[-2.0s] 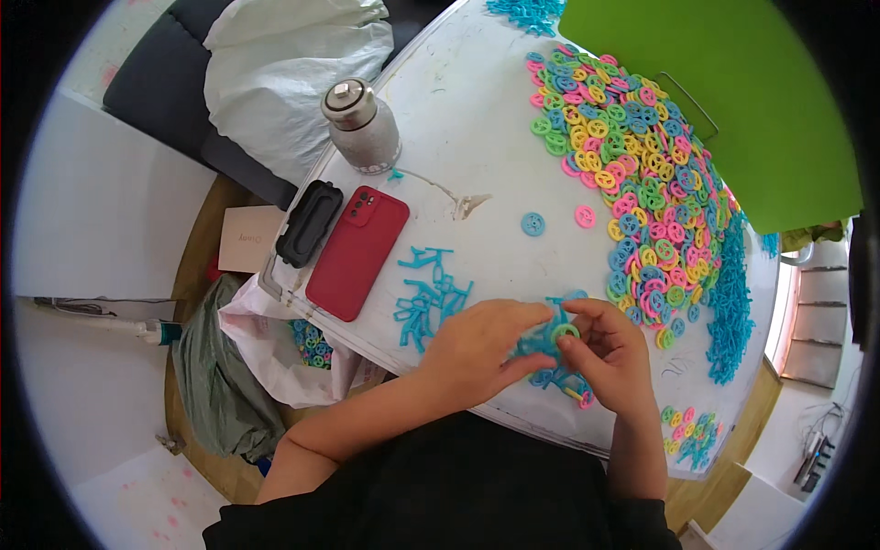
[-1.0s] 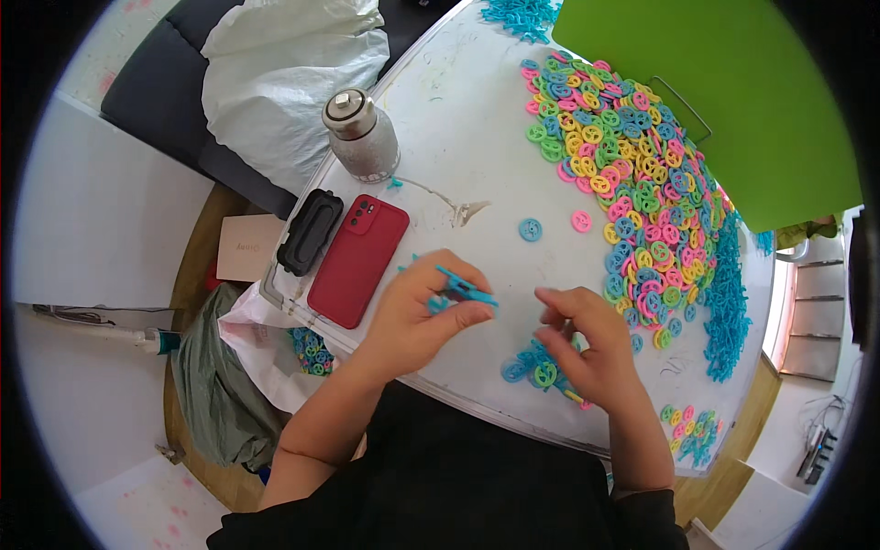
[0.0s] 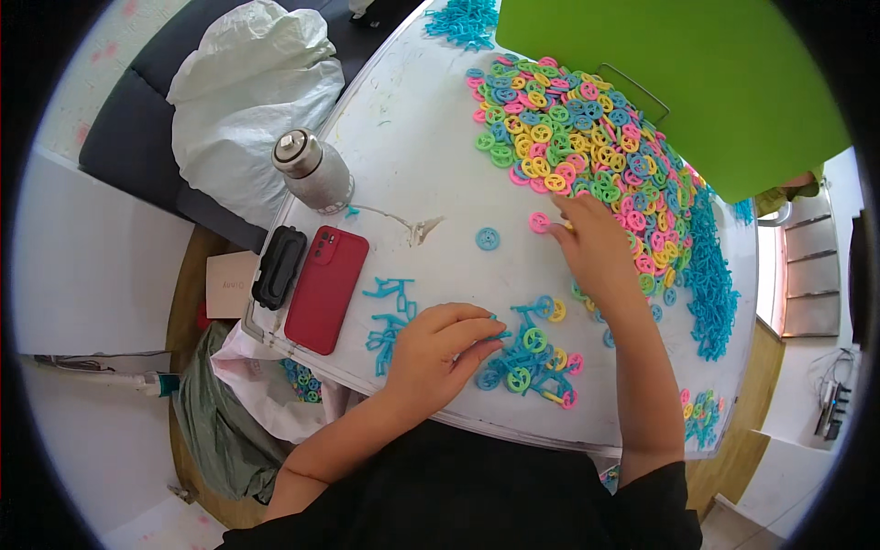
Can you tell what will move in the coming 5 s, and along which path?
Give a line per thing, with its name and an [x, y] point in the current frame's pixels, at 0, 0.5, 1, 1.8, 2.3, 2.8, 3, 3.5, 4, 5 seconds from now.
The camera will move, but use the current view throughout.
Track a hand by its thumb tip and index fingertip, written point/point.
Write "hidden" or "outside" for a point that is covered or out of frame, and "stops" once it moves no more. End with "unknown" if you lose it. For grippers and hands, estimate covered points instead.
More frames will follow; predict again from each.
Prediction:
blue plastic bicycle frame: [495, 334] [477, 313] [496, 332] [491, 341] [491, 344] [495, 342] [499, 343] [489, 349] [476, 339] [500, 321]
pink plastic wheel: [539, 223] [520, 298] [515, 318] [516, 332] [522, 341] [521, 340] [524, 343] [506, 343] [497, 341] [530, 361]
left hand: [494, 345]/[497, 327] [479, 323]/[483, 302] [501, 349]/[509, 331] [499, 353]/[490, 317] [497, 358]/[491, 313] [500, 358]/[491, 325] [506, 362]/[500, 329] [479, 362]/[477, 352] [458, 336]/[459, 325] [498, 332]/[502, 316]
right hand: [552, 229]/[559, 211] [516, 298]/[512, 288] [523, 311]/[525, 316] [529, 340]/[512, 313] [529, 350]/[517, 320] [524, 349]/[516, 327] [523, 340]/[514, 325] [511, 325]/[502, 328] [500, 324]/[490, 331] [516, 318]/[513, 308]

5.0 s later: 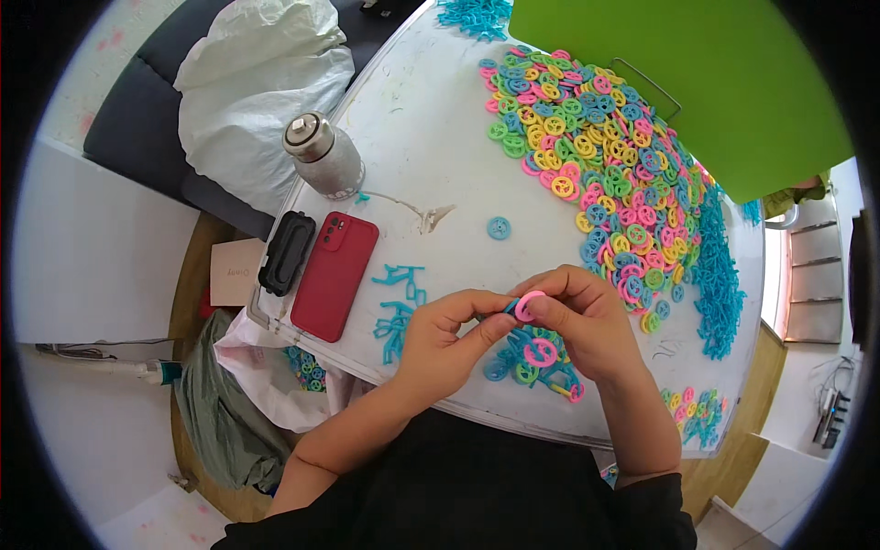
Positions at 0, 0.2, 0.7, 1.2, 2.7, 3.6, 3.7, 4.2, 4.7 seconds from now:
blue plastic bicycle frame: [512, 311] [524, 322] [519, 330] [519, 328] hidden hidden hidden hidden hidden
pink plastic wheel: [540, 352] [530, 340] [517, 353] [516, 351] [495, 340] stops
pink plastic wheel: [531, 305] [535, 309] [532, 318] stops
blue plastic bicycle frame: [399, 275] [399, 275] [399, 275] [399, 275] [512, 332] [496, 311] [499, 312] [509, 326] [517, 329]
blue plastic wheel: hidden hidden hidden hidden hidden [574, 260] [548, 302] [531, 320] [534, 327]
left hand: [509, 322]/[513, 305] [511, 333]/[512, 315] [501, 333]/[500, 319] [507, 332]/[504, 320] [507, 342]/[510, 311] [493, 321]/[497, 304] [501, 322]/[505, 303] [510, 334]/[512, 321] [507, 336]/[510, 321]
right hand: [529, 307]/[526, 297] [533, 301]/[530, 307] [533, 324]/[526, 289] [528, 336]/[524, 301] [518, 359]/[528, 346] [574, 277]/[576, 257] [552, 305]/[554, 285] [538, 309]/[529, 304] [535, 323]/[536, 287]

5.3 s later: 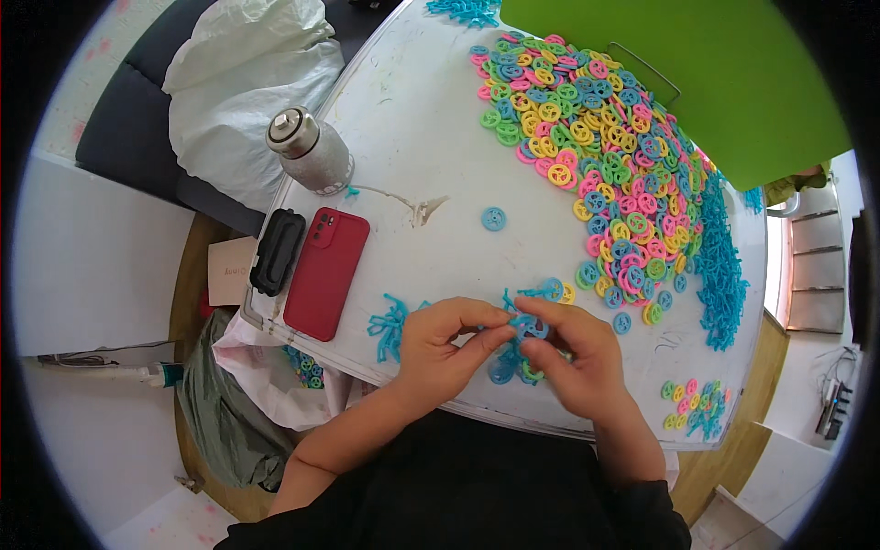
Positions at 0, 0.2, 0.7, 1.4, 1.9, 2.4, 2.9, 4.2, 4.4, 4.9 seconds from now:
blue plastic bicycle frame: [514, 327] [515, 332] [505, 339] [499, 327] [510, 329] [493, 316] [515, 317] [513, 331] [524, 333] [522, 339]
blue plastic wheel: [531, 327] [536, 326] [533, 335] [523, 315] [507, 359] hidden hidden hidden hidden [513, 352]
left hand: [505, 337]/[503, 319] [505, 343]/[504, 325] [507, 353]/[503, 335] [497, 324]/[494, 317] [510, 343]/[504, 310] [486, 329]/[494, 307] [503, 329]/[515, 308] [517, 349]/[513, 316] [525, 351]/[522, 316] [385, 302]/[392, 275]
right hand: [528, 343]/[521, 302] [534, 347]/[524, 302] [529, 358]/[523, 309] [542, 346]/[542, 302] [528, 369]/[525, 357] [602, 283]/[598, 263] [558, 326]/[562, 313] [547, 341]/[535, 310] [542, 343]/[530, 318] [594, 319]/[590, 277]

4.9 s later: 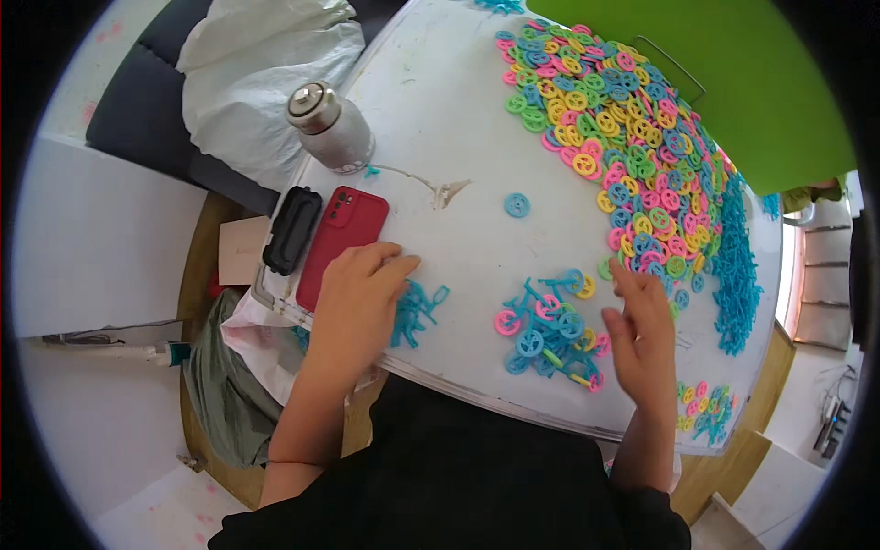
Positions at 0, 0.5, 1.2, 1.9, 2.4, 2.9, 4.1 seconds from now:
blue plastic bicycle frame: [428, 301] [447, 275] [515, 356] [509, 315] [511, 309] [520, 309] [552, 312]
pink plastic wheel: hidden hidden hidden hidden [621, 264] [624, 258] [577, 318]
left hand: [398, 286]/[407, 258] [415, 273]/[426, 260] [498, 337]/[521, 324] [493, 312]/[499, 304] [501, 309]/[505, 297] [514, 316]/[521, 296] [547, 326]/[552, 310]
right hand: [612, 312]/[610, 268] [613, 308]/[610, 275] [546, 362]/[544, 340] [650, 263]/[656, 247] [630, 271]/[633, 252] [631, 267]/[633, 250] [581, 314]/[575, 309]

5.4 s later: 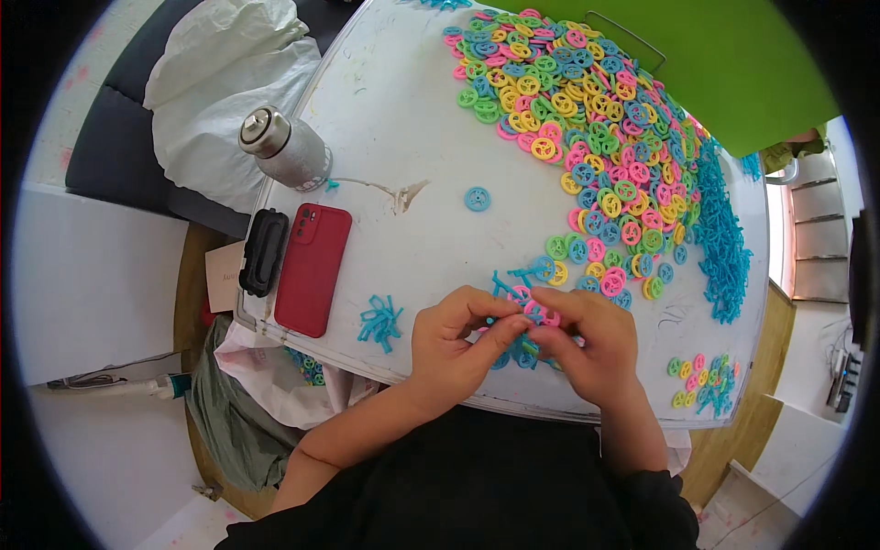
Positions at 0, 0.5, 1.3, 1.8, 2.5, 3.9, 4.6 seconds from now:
blue plastic bicycle frame: [512, 320] [494, 337] [494, 309] [516, 310] [517, 309] [509, 330] [447, 268]
pink plastic wheel: [542, 313] [518, 310] hidden hidden hidden hidden [429, 288]
pink plastic wheel: hidden [604, 250] [598, 249] [546, 309] [540, 309] [534, 330] [474, 278]
left hand: [519, 325]/[515, 310] [497, 314]/[488, 309] [491, 323]/[500, 300] [504, 326]/[512, 302] [508, 326]/[510, 309] [518, 345]/[511, 304] [397, 325]/[389, 287]
right hand: [535, 333]/[533, 291] [520, 373]/[498, 364] [597, 260]/[602, 244] [552, 308]/[550, 296] [538, 305]/[542, 305] [539, 344]/[523, 303] [564, 324]/[559, 276]

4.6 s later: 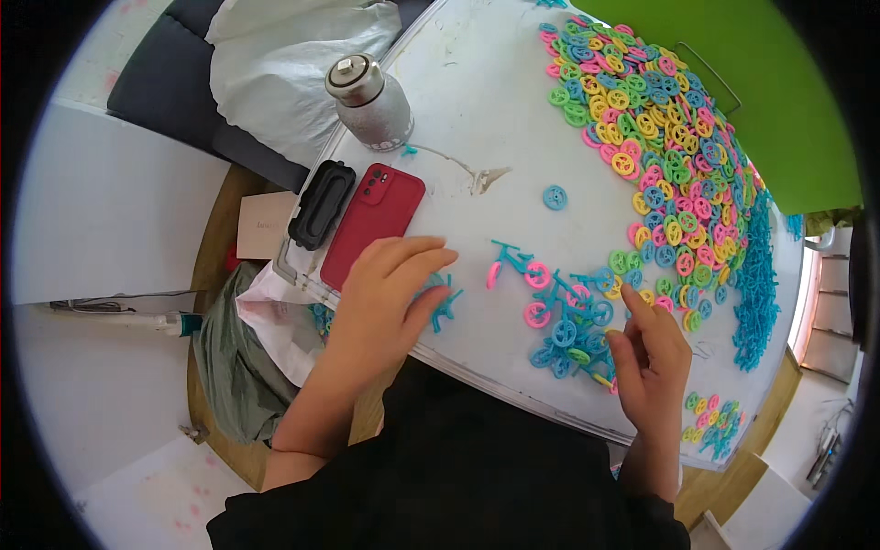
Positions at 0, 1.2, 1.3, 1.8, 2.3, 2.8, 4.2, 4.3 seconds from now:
blue plastic bicycle frame: hidden [556, 373] [560, 371] [546, 320] [581, 310] [584, 324] [574, 325] [571, 321]
green plastic wheel: [633, 260] [633, 260] [633, 260] [631, 270] [610, 317] [603, 310] [593, 326] [588, 320]
left hand: [452, 307]/[456, 266] [539, 374]/[556, 354] [539, 371]/[556, 350] [541, 329]/[554, 312] [576, 323]/[585, 304] [570, 329]/[577, 316] [562, 335]/[567, 316] [564, 330]/[564, 310]
right hand: [615, 336]/[623, 290] [577, 377]/[578, 366] [591, 362]/[593, 347] [641, 279]/[641, 263] [615, 316]/[616, 315] [602, 316]/[601, 301] [587, 343]/[595, 309] [587, 336]/[594, 307]

